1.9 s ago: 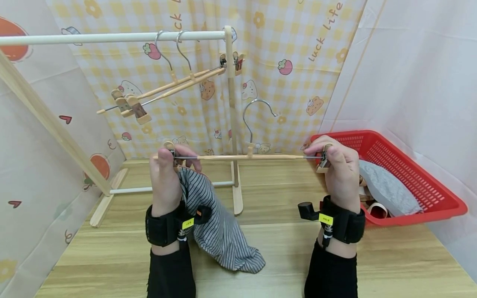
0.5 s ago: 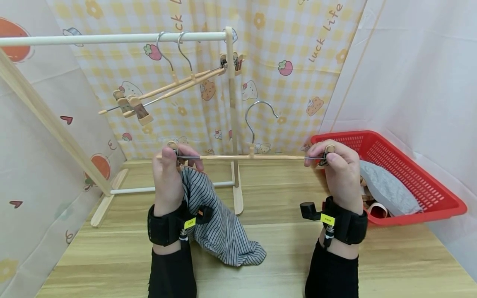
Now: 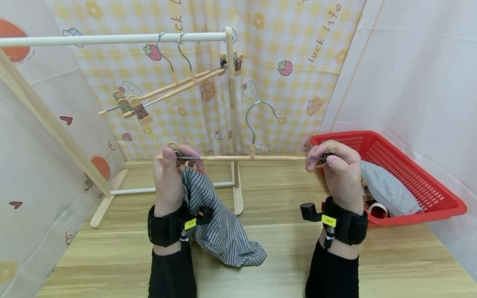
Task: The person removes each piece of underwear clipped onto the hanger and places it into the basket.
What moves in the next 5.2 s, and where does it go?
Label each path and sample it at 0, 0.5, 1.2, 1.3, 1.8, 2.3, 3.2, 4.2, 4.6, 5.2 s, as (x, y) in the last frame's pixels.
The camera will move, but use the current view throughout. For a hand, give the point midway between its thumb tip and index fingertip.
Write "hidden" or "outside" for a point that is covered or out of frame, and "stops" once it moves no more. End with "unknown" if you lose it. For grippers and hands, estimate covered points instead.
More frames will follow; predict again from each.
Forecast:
wooden clip hanger: (252, 156) (252, 156) (254, 157) (254, 157) (257, 157) (257, 157) (256, 157) (258, 157) (260, 157) (262, 158)
left hand: (182, 157) (182, 154) (184, 152) (185, 152) (188, 154) (188, 153) (185, 154) (188, 155) (191, 155) (196, 158)

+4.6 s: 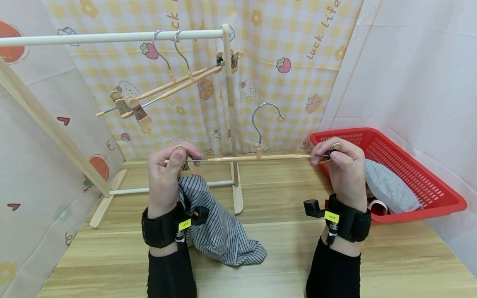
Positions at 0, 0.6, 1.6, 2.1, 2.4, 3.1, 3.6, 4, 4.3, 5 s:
gray striped underwear: (218, 228) (218, 227) (217, 228) (222, 231) (227, 229) stops
left hand: (189, 155) (194, 158) (191, 157) (188, 156) (188, 156) (191, 153) (194, 152) (195, 147) (192, 142) (200, 150)

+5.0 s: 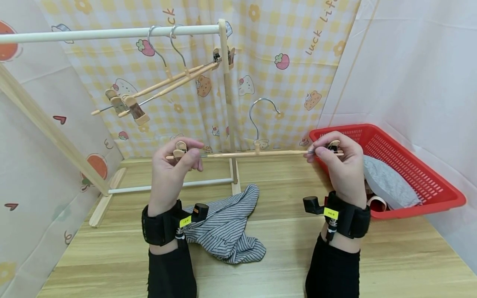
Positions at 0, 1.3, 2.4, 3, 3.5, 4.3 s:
left hand: (197, 149) (195, 159) (195, 159) (194, 162) (197, 161) (196, 157)

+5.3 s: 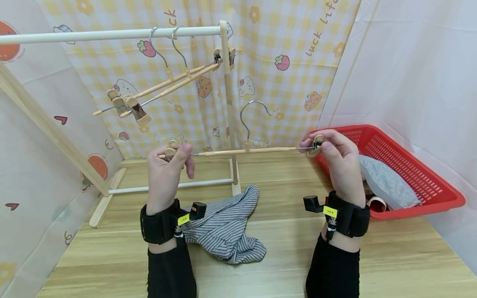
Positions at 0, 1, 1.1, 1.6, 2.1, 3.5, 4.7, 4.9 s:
gray striped underwear: (226, 228) (226, 228) (226, 228) (226, 228) (226, 232) (233, 207) (289, 168) (289, 166)
right hand: (313, 140) (257, 154) (245, 161) (217, 186) (206, 216) (233, 188) (297, 151) (299, 149)

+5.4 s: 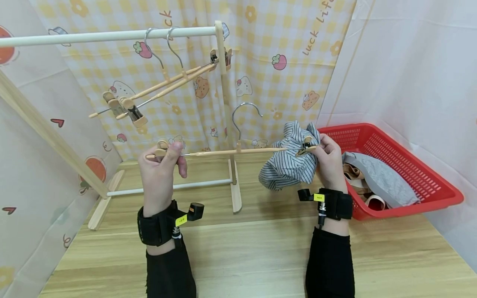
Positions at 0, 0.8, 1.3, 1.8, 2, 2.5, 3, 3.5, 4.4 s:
gray striped underwear: (292, 158) (327, 135) (365, 131) (386, 137) (387, 137) (389, 139) (388, 152) (380, 169) (380, 169)
left hand: (172, 156) (172, 157) (173, 156) (172, 157) (172, 157) (172, 157) (173, 156) (173, 156) (182, 157)
right hand: (307, 142) (346, 130) (380, 133) (379, 139) (376, 139) (376, 140) (376, 137) (361, 132) (304, 140)

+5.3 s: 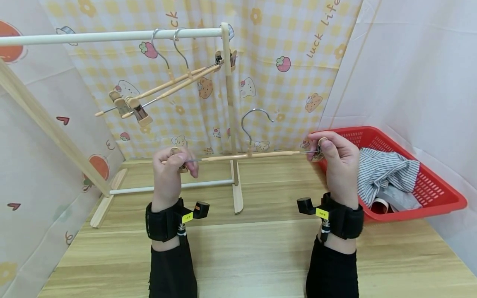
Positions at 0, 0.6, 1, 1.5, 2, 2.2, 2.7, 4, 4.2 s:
wooden clip hanger: (250, 155) (238, 154) (206, 137) (179, 121) (160, 116) (168, 116) (190, 89) (200, 79) (200, 82)
left hand: (184, 164) (165, 162) (136, 162) (116, 164) (103, 170) (110, 166) (145, 130) (166, 104) (165, 106)
right hand: (313, 137) (307, 136) (324, 133) stops

